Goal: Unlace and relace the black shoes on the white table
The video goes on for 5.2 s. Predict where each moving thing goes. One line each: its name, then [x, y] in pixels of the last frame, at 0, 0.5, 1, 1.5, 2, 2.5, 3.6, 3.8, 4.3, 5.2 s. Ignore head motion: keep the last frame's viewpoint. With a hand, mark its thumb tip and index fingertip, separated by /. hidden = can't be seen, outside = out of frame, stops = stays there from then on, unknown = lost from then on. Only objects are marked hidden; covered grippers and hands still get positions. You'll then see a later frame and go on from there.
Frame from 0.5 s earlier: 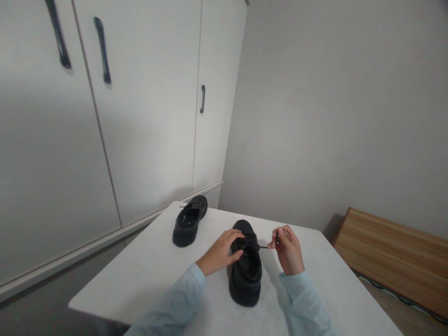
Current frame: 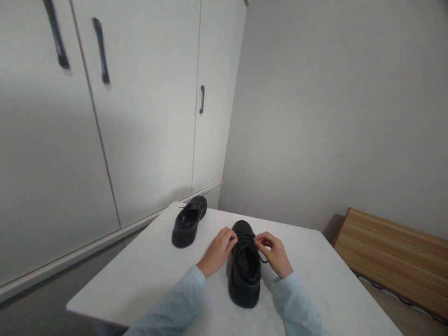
black shoelace: [249, 243] [243, 239] [240, 235] [244, 239] [248, 242] stops
left hand: [237, 240]/[238, 242] [236, 238]/[237, 237] [226, 229]/[227, 231] [236, 236]/[237, 235] [248, 248]/[249, 244] [245, 247]/[248, 244] stops
right hand: [255, 241]/[255, 242] [251, 246]/[244, 243] [252, 249]/[251, 236] [253, 249]/[249, 243] [254, 251]/[249, 242] [253, 246]/[250, 241] [250, 245]/[247, 246] [251, 246]/[248, 246] [253, 246]/[252, 244] [253, 240]/[255, 241]

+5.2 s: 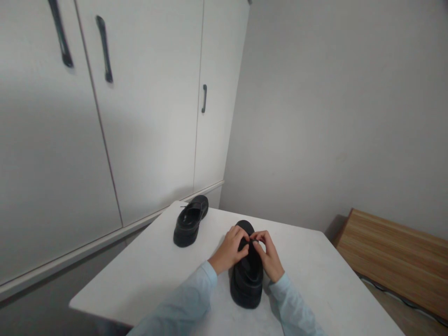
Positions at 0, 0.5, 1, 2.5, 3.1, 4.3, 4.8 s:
black shoelace: [251, 242] [256, 243] [262, 247] [254, 244] stops
right hand: [256, 241]/[257, 241] [264, 235]/[267, 236] [278, 229]/[280, 231] [253, 239]/[255, 244] [259, 235]/[260, 235] [257, 237]/[259, 241] [258, 246]/[260, 247]

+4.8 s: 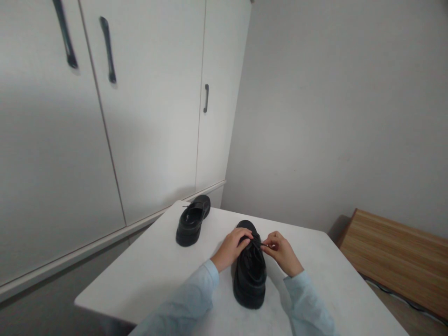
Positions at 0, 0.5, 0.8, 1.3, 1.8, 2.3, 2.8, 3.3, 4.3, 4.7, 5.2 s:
black shoelace: [258, 245] [261, 240] [263, 236] [264, 236] [257, 239] [252, 242] [251, 242] [251, 242] stops
left hand: [250, 240]/[254, 240] [250, 240]/[253, 239] [250, 241]/[254, 240] [250, 240]/[253, 239] [246, 234]/[250, 234] [250, 243]/[247, 241] [248, 238]/[247, 240] [248, 237]/[247, 237] [242, 228]/[239, 224] [244, 230]/[241, 227] [246, 234]/[243, 232]
right hand: [260, 246]/[262, 247] [272, 239]/[273, 241] [276, 234]/[277, 235] [282, 232]/[284, 232] [261, 244]/[259, 230] [253, 254]/[253, 232] stops

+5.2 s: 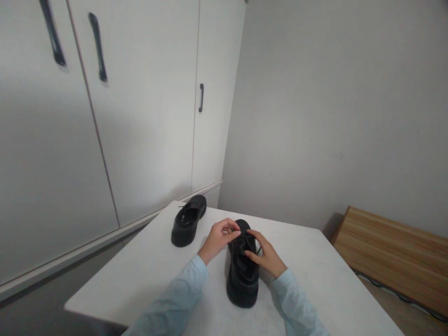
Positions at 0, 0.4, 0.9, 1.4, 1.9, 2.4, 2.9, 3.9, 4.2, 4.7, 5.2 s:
black shoelace: [242, 238] [242, 237] [241, 241] [246, 239] [248, 239] [249, 239] [251, 239] [255, 237] [256, 239] [257, 239] [258, 237]
left hand: [241, 232]/[238, 231] [240, 232]/[238, 231] [239, 230]/[240, 238] [240, 233]/[242, 229] [240, 239]/[245, 233] [241, 239]/[245, 234] [241, 237]/[245, 234] [245, 248]/[244, 233] stops
right hand: [247, 252]/[246, 231] [247, 252]/[247, 231] [247, 252]/[248, 232] [254, 239]/[254, 238] [251, 238]/[252, 241] [252, 235]/[252, 238] [254, 235]/[255, 234] [260, 234]/[262, 231] [256, 240]/[256, 237] [261, 238]/[263, 239] [269, 233]/[270, 237]

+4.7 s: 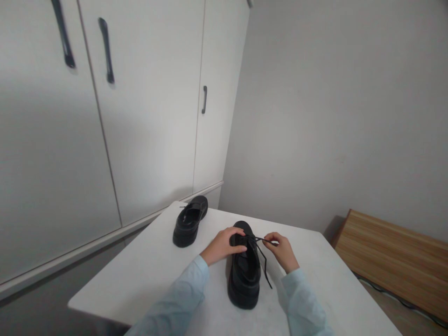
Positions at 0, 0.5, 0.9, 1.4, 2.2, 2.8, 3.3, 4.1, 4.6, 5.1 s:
black shoelace: [258, 241] [259, 239] [260, 236] [253, 241] [246, 238] [245, 238] [245, 239] [238, 234] stops
left hand: [246, 249]/[246, 235] [246, 249]/[246, 235] [246, 249]/[246, 235] [242, 237]/[244, 234] [240, 234]/[240, 236] [243, 235]/[239, 231] [240, 237]/[240, 234] [230, 228]/[228, 223] [226, 219]/[223, 218] [231, 222]/[229, 220]
right hand: [263, 240]/[265, 241] [270, 235]/[272, 239] [275, 231]/[277, 231] [256, 249]/[254, 231] [251, 256]/[250, 233] stops

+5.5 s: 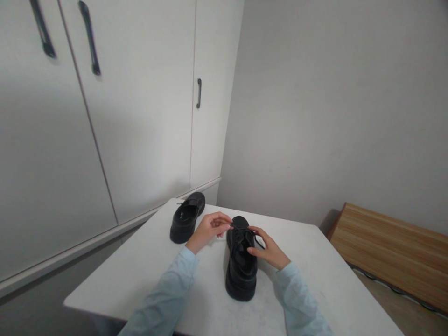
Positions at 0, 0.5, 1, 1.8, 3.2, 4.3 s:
black shoelace: [237, 231] [242, 234] [248, 233] [251, 230] [254, 233] [258, 229]
left hand: [231, 227]/[231, 223] [234, 225]/[237, 230] [241, 241]/[244, 227] [240, 242]/[244, 230] [238, 235]/[243, 230] [238, 235]/[243, 230]
right hand: [250, 249]/[248, 228] [254, 235]/[248, 232] [250, 233]/[251, 234] [254, 230]/[257, 223] [258, 234]/[260, 234] [277, 224]/[279, 225]

